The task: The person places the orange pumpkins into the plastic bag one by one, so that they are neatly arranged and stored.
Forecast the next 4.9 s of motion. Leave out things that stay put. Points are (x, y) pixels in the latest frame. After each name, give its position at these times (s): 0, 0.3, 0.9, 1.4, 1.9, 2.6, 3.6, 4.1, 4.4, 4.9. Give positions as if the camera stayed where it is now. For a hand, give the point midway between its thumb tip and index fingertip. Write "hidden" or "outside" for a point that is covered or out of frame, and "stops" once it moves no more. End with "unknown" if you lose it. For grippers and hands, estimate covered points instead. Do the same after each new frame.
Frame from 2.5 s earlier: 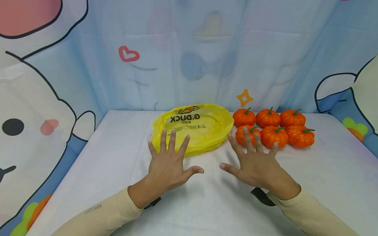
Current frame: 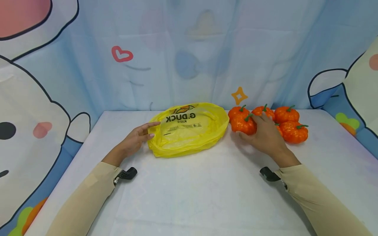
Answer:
orange toy pumpkin: (243, 125) (231, 125) (202, 123) (176, 121) (169, 125) stops
right hand: (253, 125) (242, 125) (212, 122) (188, 120) (183, 121) (184, 123) (237, 97) (249, 111) (249, 114) (249, 108)

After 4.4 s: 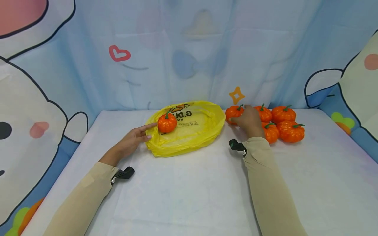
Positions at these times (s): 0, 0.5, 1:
orange toy pumpkin: (236, 115) (237, 107) (223, 95)
right hand: (246, 114) (246, 107) (236, 95)

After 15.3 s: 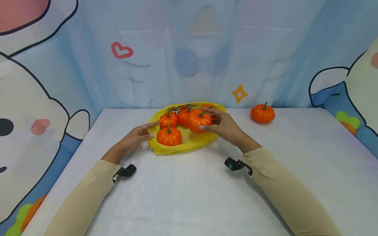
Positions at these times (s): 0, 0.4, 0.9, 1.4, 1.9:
orange toy pumpkin: (200, 122) (193, 128) (191, 132) stops
right hand: (211, 118) (205, 124) (203, 129) (211, 122) unknown

